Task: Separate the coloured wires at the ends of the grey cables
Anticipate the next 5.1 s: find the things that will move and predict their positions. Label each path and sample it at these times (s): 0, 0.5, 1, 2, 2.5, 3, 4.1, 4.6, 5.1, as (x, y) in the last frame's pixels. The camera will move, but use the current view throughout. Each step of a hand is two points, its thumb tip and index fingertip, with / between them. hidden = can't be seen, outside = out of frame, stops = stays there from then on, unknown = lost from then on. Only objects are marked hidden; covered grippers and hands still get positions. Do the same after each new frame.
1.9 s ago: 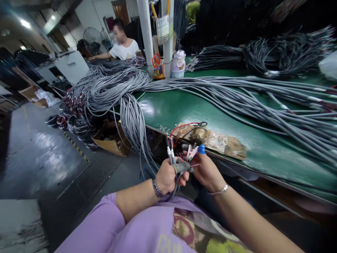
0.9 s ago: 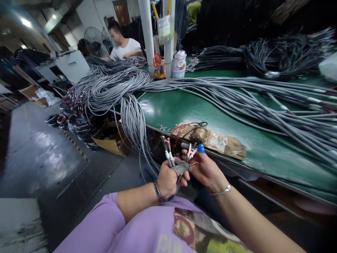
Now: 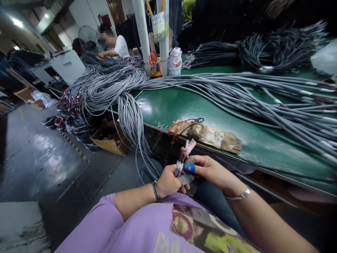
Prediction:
bunch of grey cables with coloured wire ends: (179, 170) (171, 164) (166, 165) (164, 162) (163, 162) (167, 164) (173, 155) (169, 159) (170, 158)
left hand: (197, 178)/(188, 179) (187, 165)/(183, 175) (183, 167)/(182, 177) (180, 161)/(177, 170) (179, 161)/(176, 168) (183, 166)/(179, 175) (187, 160)/(187, 161) (187, 161)/(183, 169) (188, 157)/(185, 164)
right hand: (185, 167)/(186, 171) (191, 166)/(190, 167) (179, 163)/(183, 167) (180, 162)/(183, 167) (187, 159)/(186, 162) (181, 162)/(185, 157) (195, 139)/(186, 145) (194, 141)/(187, 145) (197, 138)/(185, 145)

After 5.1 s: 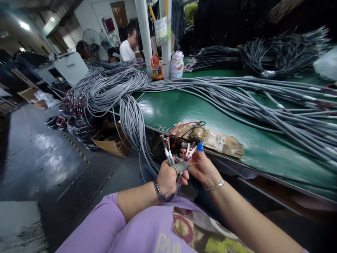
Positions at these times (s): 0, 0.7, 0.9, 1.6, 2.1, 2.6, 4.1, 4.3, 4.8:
bunch of grey cables with coloured wire ends: (171, 161) (173, 169) (179, 171) (167, 166) (171, 161) (170, 162) (169, 164) (167, 165) (167, 166)
left hand: (189, 161)/(185, 167) (192, 174)/(186, 181) (197, 181)/(188, 187) (184, 169)/(182, 176) (189, 161)/(187, 168) (188, 164)/(186, 171) (185, 163)/(182, 170) (182, 164)/(180, 171) (182, 165)/(180, 174)
right hand: (199, 142)/(186, 148) (187, 166)/(187, 169) (183, 167)/(184, 171) (189, 162)/(192, 167) unknown

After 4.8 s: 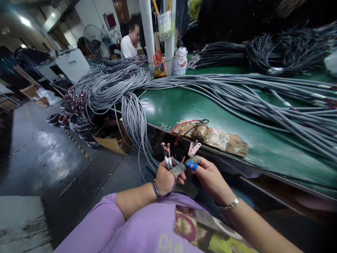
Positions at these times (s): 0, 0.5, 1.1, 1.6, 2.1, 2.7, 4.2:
bunch of grey cables with coloured wire ends: (169, 164) (172, 165) (171, 164) (176, 159) (176, 160) (173, 159) (166, 159)
left hand: (185, 163)/(183, 172) (189, 166)/(185, 173) (186, 165)/(184, 174) (193, 158)/(191, 165) (193, 160)/(190, 166) (184, 157)/(181, 160) (180, 156)/(177, 163)
right hand: (188, 163)/(190, 168) (184, 162)/(184, 166) (187, 161)/(189, 166) (201, 142)/(188, 153) (201, 142)/(190, 148) (197, 144)/(191, 148) (200, 146)/(190, 152)

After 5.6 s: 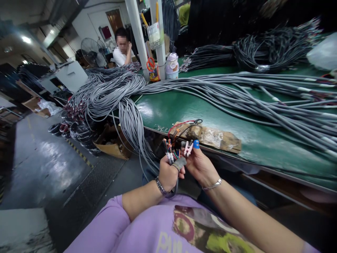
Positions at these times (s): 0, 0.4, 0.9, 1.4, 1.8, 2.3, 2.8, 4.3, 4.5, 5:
bunch of grey cables with coloured wire ends: (171, 160) (168, 162) (168, 163) (186, 179) (174, 174) (171, 170) (165, 167) (165, 167) (164, 166) (173, 157)
left hand: (186, 157)/(182, 161) (183, 159)/(181, 164) (171, 161)/(184, 166) (201, 186)/(193, 193) (192, 177)/(185, 182) (189, 173)/(182, 178) (179, 164)/(178, 169) (179, 166)/(175, 174) (179, 165)/(174, 173) (188, 163)/(184, 167)
right hand: (195, 138)/(186, 147) (200, 144)/(188, 151) (224, 164)/(221, 165) (191, 177)/(191, 175) (186, 172)/(188, 173) (182, 168)/(185, 169) (180, 175)/(185, 176) (182, 164)/(188, 172) (189, 160)/(195, 169) (195, 144)/(188, 153)

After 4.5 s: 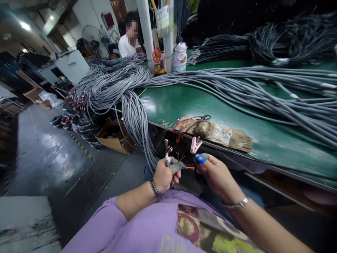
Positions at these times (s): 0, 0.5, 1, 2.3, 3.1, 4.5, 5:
bunch of grey cables with coloured wire ends: (168, 162) (178, 153) (180, 153) (178, 155) (174, 157) (175, 160) (176, 156)
left hand: (184, 161)/(178, 169) (195, 159)/(189, 163) (195, 159)/(190, 163) (196, 157)/(187, 163) (192, 158)/(184, 165) (192, 164)/(185, 169) (195, 158)/(186, 164)
right hand: (196, 156)/(201, 166) (202, 140)/(194, 149) (203, 134)/(191, 141) (205, 136)/(190, 144) (202, 142)/(190, 151) (190, 157)/(190, 160) (203, 140)/(196, 149)

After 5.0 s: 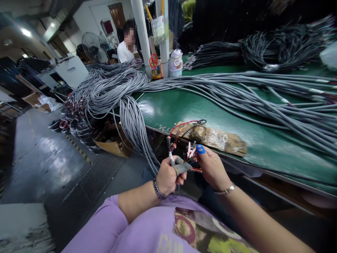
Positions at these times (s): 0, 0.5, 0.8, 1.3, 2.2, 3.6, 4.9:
bunch of grey cables with coloured wire ends: (172, 161) (175, 161) (172, 163) (172, 160) (174, 162) (171, 166) (165, 167)
left hand: (191, 164)/(183, 169) (193, 162)/(184, 169) (190, 164)/(182, 170) (189, 159)/(182, 167) (189, 163)/(185, 168) (186, 167)/(180, 173) (179, 166)/(176, 172)
right hand: (198, 145)/(192, 154) (199, 139)/(188, 148) (201, 141)/(187, 149) (197, 142)/(188, 150) (196, 144)/(187, 149) (190, 158)/(188, 165) (180, 162)/(182, 168)

